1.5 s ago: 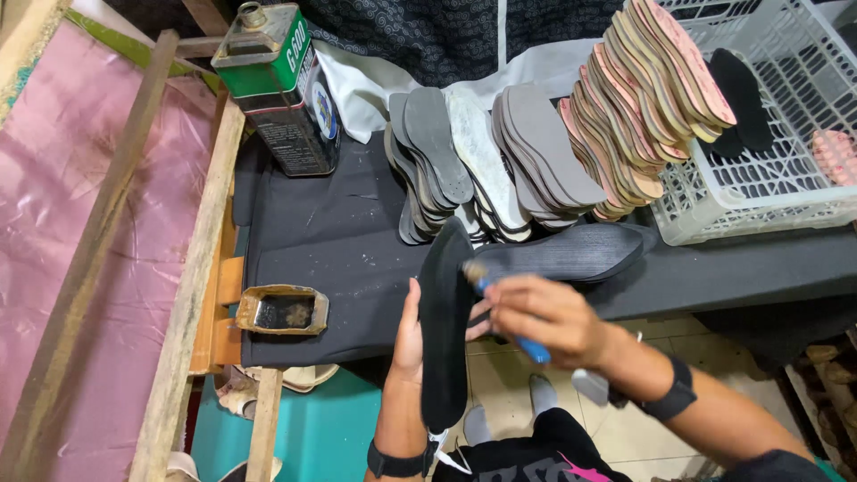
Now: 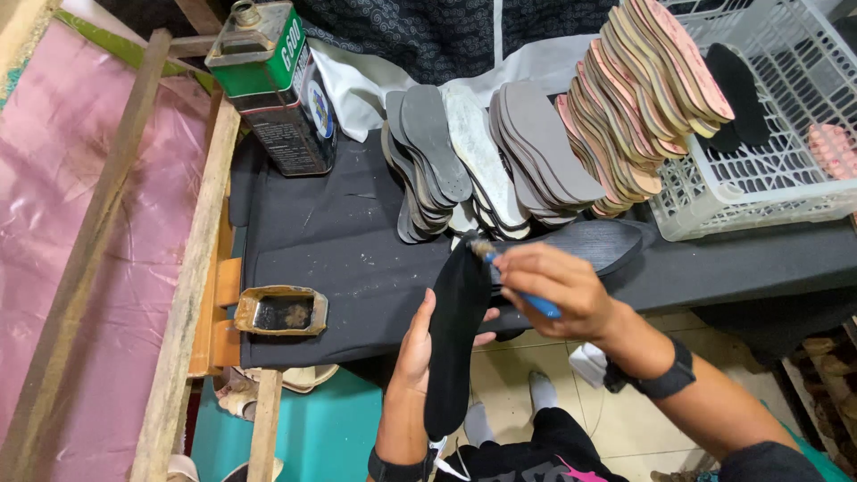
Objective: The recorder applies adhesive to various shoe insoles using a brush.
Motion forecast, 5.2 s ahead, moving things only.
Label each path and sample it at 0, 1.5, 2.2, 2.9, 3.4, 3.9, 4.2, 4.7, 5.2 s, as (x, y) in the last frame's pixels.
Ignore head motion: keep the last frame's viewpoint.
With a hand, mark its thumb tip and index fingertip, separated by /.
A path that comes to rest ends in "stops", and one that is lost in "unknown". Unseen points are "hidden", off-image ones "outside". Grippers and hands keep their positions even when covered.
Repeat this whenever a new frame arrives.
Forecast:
blue-handled glue brush: (514, 278) (504, 349) (531, 320) (536, 305) (502, 401) (488, 385) (512, 359) (508, 385) (508, 345)
black pointed insole: (455, 335) (462, 339) (461, 343) (468, 342) (456, 318) (465, 295) (461, 291) (459, 288) (465, 299)
left hand: (428, 293)/(474, 284) (427, 296)/(479, 300) (430, 296)/(481, 302) (438, 294)/(486, 300) (424, 273)/(465, 273) (438, 241)/(487, 250) (433, 245)/(479, 245) (426, 244)/(474, 243) (434, 252)/(479, 251)
right hand: (507, 285)/(507, 276) (497, 364)/(498, 359) (515, 329)/(515, 319) (530, 304)/(525, 297) (491, 416)/(489, 402) (480, 392)/(480, 380) (498, 373)/(500, 365) (498, 397)/(495, 388) (507, 348)/(503, 336)

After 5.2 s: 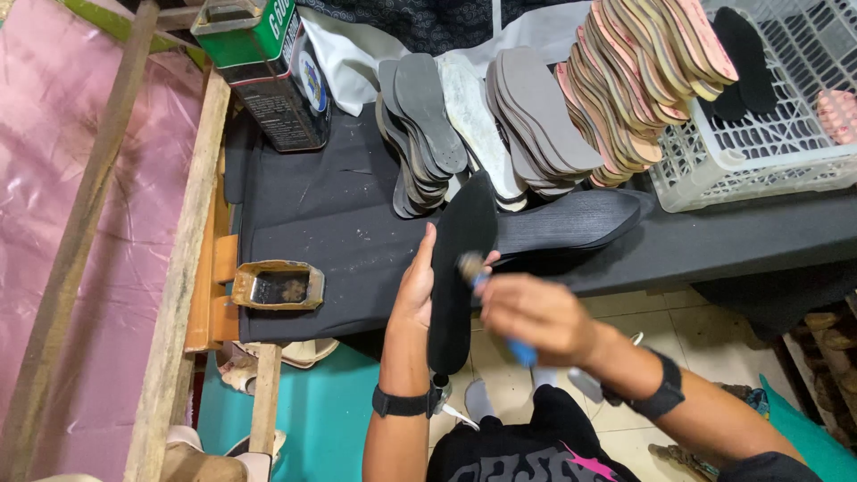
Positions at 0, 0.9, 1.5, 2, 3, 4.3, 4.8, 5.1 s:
blue-handled glue brush: (497, 308) (468, 347) (322, 277) (297, 290) (310, 288) stops
black pointed insole: (459, 272) (434, 307) (292, 394) (285, 405) (613, 282) outside (820, 9) (724, 100)
left hand: (428, 224)/(474, 223) (404, 265)/(447, 265) (243, 378)/(278, 341) (237, 393)/(275, 355) (545, 254)/(598, 256) outside (815, 51)/(775, 53) (786, 73)/(751, 70)
right hand: (499, 316)/(495, 304) (462, 361)/(460, 355) (316, 289)/(307, 277) (318, 315)/(280, 306) (629, 294)/(621, 268) outside (745, 12)/(752, 6) (684, 91)/(668, 99)

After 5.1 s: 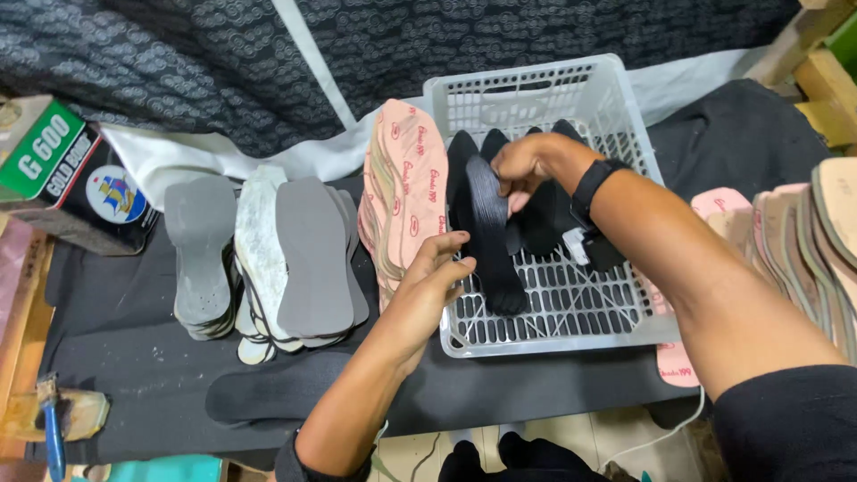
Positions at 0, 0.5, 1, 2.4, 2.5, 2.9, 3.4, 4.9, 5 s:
black pointed insole: (493, 234) (473, 268) (440, 276) hidden hidden hidden hidden hidden hidden
black pointed insole: (297, 390) (297, 390) (297, 390) (272, 388) (270, 386) (264, 386) (283, 376) outside outside
left hand: (464, 263)/(466, 234) (461, 267)/(464, 244) (408, 324)/(431, 295) (232, 419)/(207, 368) (230, 419)/(207, 371) (223, 420)/(191, 381) (231, 415)/(203, 372) outside outside
right hand: (502, 193)/(491, 198) (500, 226)/(501, 230) (481, 164)/(473, 142) (311, 418)/(319, 357) (312, 416)/(325, 356) (308, 410)/(314, 347) (335, 400)/(354, 341) (43, 471)/outside (58, 465)/outside

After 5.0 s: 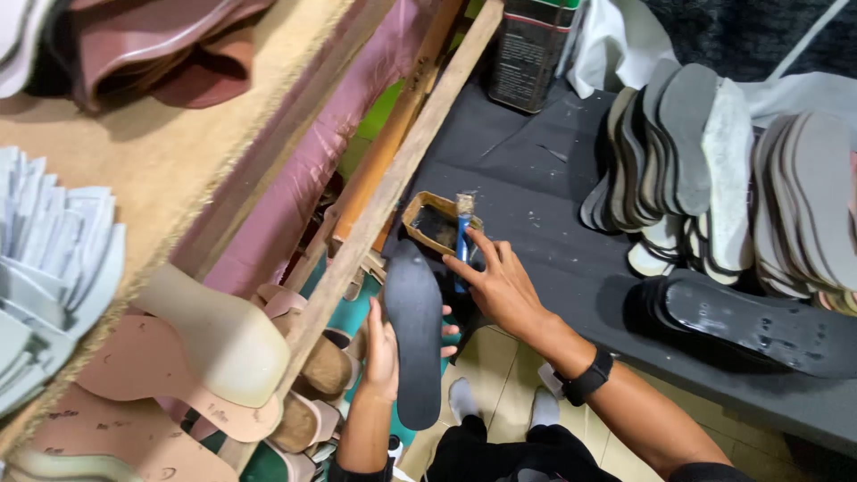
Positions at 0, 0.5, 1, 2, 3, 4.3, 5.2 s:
blue-handled glue brush: (463, 242) (481, 221) (454, 237) (485, 221) (524, 304) (756, 358) outside
black pointed insole: (415, 333) (393, 327) (392, 330) (404, 326) (491, 325) (674, 400) (678, 393)
left hand: (368, 298)/(432, 294) (360, 294)/(415, 290) (362, 294)/(418, 293) (374, 291)/(429, 289) (453, 277)/(513, 272) (591, 336)/(670, 343) (614, 320)/(683, 322)
right hand: (481, 288)/(447, 259) (476, 243)/(475, 234) (446, 242)/(446, 230) (472, 222)/(475, 217) (516, 322)/(523, 304) (771, 374)/(802, 366) outside

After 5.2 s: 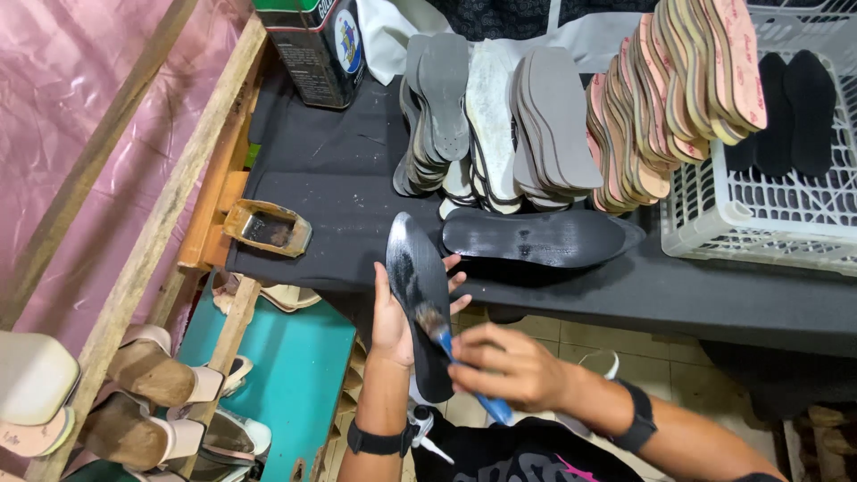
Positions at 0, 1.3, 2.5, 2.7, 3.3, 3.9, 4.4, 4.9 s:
blue-handled glue brush: (462, 364) (455, 396) (438, 400) (448, 413) (454, 385) (452, 408) (458, 375) (458, 306)
black pointed insole: (420, 307) (409, 299) (402, 280) (389, 282) (389, 280) (386, 281) (396, 288) (419, 322)
left hand: (375, 262)/(441, 249) (360, 258)/(420, 246) (354, 236)/(420, 234) (340, 239)/(405, 233) (340, 240)/(403, 230) (337, 242)/(398, 232) (346, 252)/(412, 240) (380, 276)/(440, 261)
right hand: (456, 382)/(455, 367) (454, 417)/(450, 401) (437, 423)/(431, 407) (448, 445)/(442, 428) (446, 408)/(447, 394) (448, 430)/(447, 416) (457, 397)/(457, 385) (452, 316)/(456, 303)

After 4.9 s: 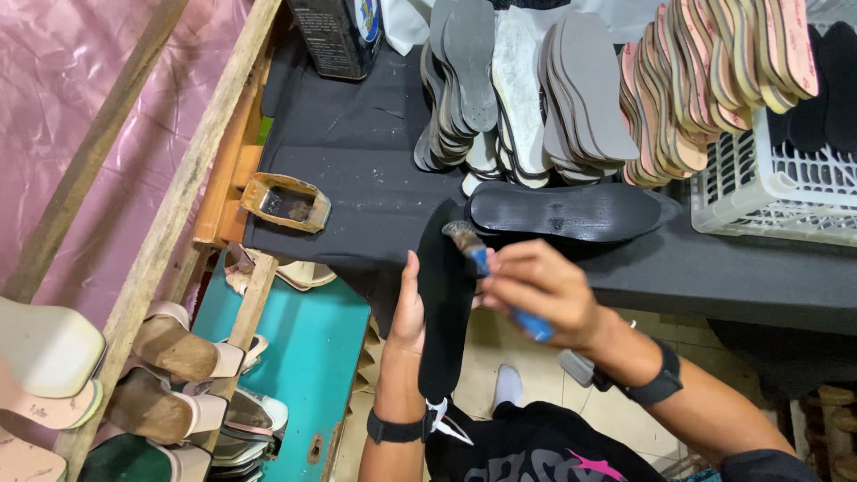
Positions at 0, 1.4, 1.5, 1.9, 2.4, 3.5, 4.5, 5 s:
blue-handled glue brush: (497, 280) (524, 341) (524, 313) (504, 369) (540, 251) (540, 303) (506, 289) (476, 253)
black pointed insole: (445, 300) (448, 317) (450, 312) (442, 316) (461, 323) (463, 308) (469, 269) (413, 259)
left hand: (407, 252)/(466, 239) (415, 261)/(470, 259) (417, 259)/(474, 257) (408, 259)/(458, 251) (437, 266)/(485, 266) (439, 250)/(482, 248) (439, 209)/(488, 213) (382, 201)/(440, 203)
right hand: (489, 290)/(495, 276) (515, 357)/(518, 349) (516, 332)/(521, 321) (493, 386)/(496, 374) (536, 251)/(535, 248) (531, 316)/(535, 306) (502, 303)/(504, 299) (480, 256)/(478, 251)

